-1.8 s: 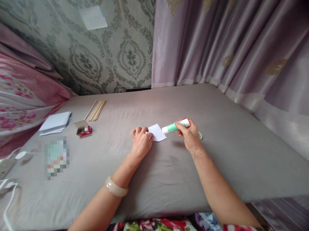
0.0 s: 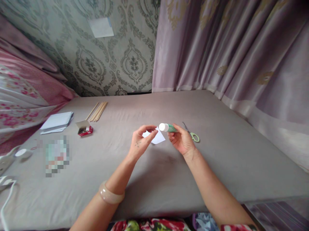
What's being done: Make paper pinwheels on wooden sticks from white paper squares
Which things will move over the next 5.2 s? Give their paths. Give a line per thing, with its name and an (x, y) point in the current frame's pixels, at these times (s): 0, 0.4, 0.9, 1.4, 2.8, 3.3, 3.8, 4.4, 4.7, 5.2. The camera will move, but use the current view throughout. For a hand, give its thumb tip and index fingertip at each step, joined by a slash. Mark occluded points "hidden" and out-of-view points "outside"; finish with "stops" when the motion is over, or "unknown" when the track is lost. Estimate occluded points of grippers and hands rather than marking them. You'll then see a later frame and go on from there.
green and white glue stick: (168, 128) (170, 129) (170, 130) (169, 130) (162, 134) (157, 135) (155, 136) (153, 132) (147, 137) (145, 139)
white paper square: (155, 136) (155, 136) (155, 136) (155, 136) (150, 136) (149, 136) (148, 136) (137, 134) stops
left hand: (157, 131)/(157, 129) (166, 133)/(163, 128) (163, 130)/(161, 130) (162, 131)/(161, 129) (148, 141)/(150, 140) (148, 141)/(150, 139) (148, 141)/(150, 139) (144, 130)/(146, 129) (139, 131)/(143, 128) (136, 131)/(141, 130)
right hand: (172, 124)/(174, 126) (171, 125)/(173, 128) (171, 126)/(170, 127) (171, 125)/(171, 128) (160, 135)/(162, 132) (158, 138)/(157, 133) (157, 138)/(153, 135) (153, 138)/(157, 133) (148, 143)/(151, 138) (146, 145)/(147, 139)

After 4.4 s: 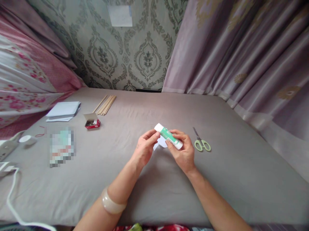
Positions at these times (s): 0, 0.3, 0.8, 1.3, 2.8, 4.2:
green and white glue stick: (168, 136) (162, 140) (160, 142) (159, 141) (163, 143) (179, 129)
left hand: (160, 133)/(160, 131) (155, 133)/(157, 130) (152, 133)/(156, 132) (157, 136)/(157, 132) (162, 147)/(160, 133) (155, 137)/(157, 135)
right hand: (168, 142)/(173, 137) (161, 146)/(167, 142) (159, 148)/(163, 143) (158, 150)/(163, 143) (167, 151)/(164, 141) (179, 131)/(184, 127)

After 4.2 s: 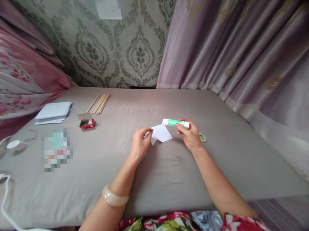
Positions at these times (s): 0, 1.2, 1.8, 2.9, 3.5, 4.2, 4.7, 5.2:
green and white glue stick: (176, 123) (160, 127) (160, 127) (160, 126) (181, 122) (183, 123) stops
left hand: (152, 132)/(154, 131) (155, 139)/(157, 137) (155, 139)/(157, 137) (154, 139)/(156, 137) (151, 139)/(156, 137) (156, 135)/(159, 135) (158, 134)/(157, 131) (157, 134)/(157, 132)
right hand: (176, 125)/(180, 121) (159, 130)/(155, 123) (159, 130)/(156, 125) (159, 130)/(157, 125) (185, 119)/(187, 120) (186, 121)/(189, 122) stops

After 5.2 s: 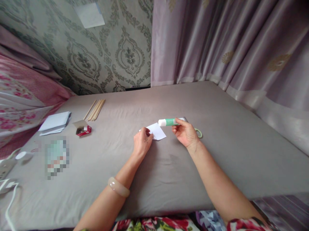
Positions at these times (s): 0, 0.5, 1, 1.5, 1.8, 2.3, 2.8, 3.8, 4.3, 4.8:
green and white glue stick: (172, 122) (171, 122) (171, 123) (171, 123) (171, 123) (173, 121) (173, 121) (157, 128) (148, 128) (158, 126)
right hand: (174, 119)/(177, 120) (174, 119)/(177, 120) (173, 120)/(176, 120) (174, 119)/(176, 120) (174, 120)/(176, 120) (176, 119)/(180, 119) (176, 118)/(180, 119) (154, 131)/(156, 124) (146, 131)/(142, 122) (154, 124)/(160, 121)

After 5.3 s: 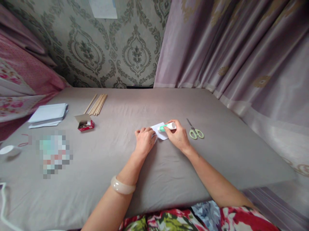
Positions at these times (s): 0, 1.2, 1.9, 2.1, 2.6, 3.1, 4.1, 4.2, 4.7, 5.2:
green and white glue stick: (167, 127) (163, 130) (163, 129) (164, 127) (162, 126) (164, 124) (175, 120) (175, 121) (167, 126) (168, 130)
white paper square: (158, 132) (157, 132) (158, 132) (158, 132) (158, 132) (160, 132) (162, 131) (163, 131) (163, 127) (163, 127)
left hand: (156, 136)/(156, 135) (156, 136)/(156, 135) (156, 136)/(156, 135) (156, 136)/(156, 135) (155, 136)/(156, 135) (156, 135)/(156, 135) (154, 134)/(156, 135) (153, 133)/(155, 133) (168, 132)/(165, 125) (171, 135)/(168, 127)
right hand: (165, 127)/(167, 124) (162, 132)/(160, 129) (162, 132)/(160, 129) (163, 130)/(161, 127) (161, 128)/(158, 125) (163, 126)/(160, 122) (177, 119)/(180, 118) (179, 118)/(181, 120) (169, 125)/(165, 127) (166, 125)/(162, 129)

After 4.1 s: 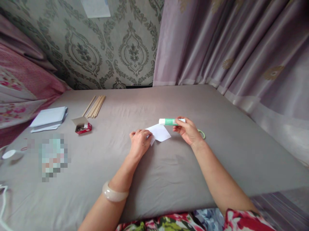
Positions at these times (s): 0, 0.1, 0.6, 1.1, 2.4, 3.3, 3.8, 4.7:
green and white glue stick: (172, 121) (173, 122) (163, 128) (163, 133) (160, 131) (161, 132) stops
left hand: (151, 136)/(153, 136) (150, 135)/(152, 135) (163, 134)/(160, 127) (166, 138)/(163, 130) (164, 137)/(162, 128) (164, 138)/(162, 131) (166, 138)/(163, 130) (167, 141)/(166, 131)
right hand: (174, 119)/(177, 119) (176, 118)/(179, 120) (166, 126)/(161, 128) (162, 127)/(158, 131) (177, 137)/(172, 129) (168, 133)/(167, 130) (169, 132)/(169, 130) (176, 132)/(178, 133)

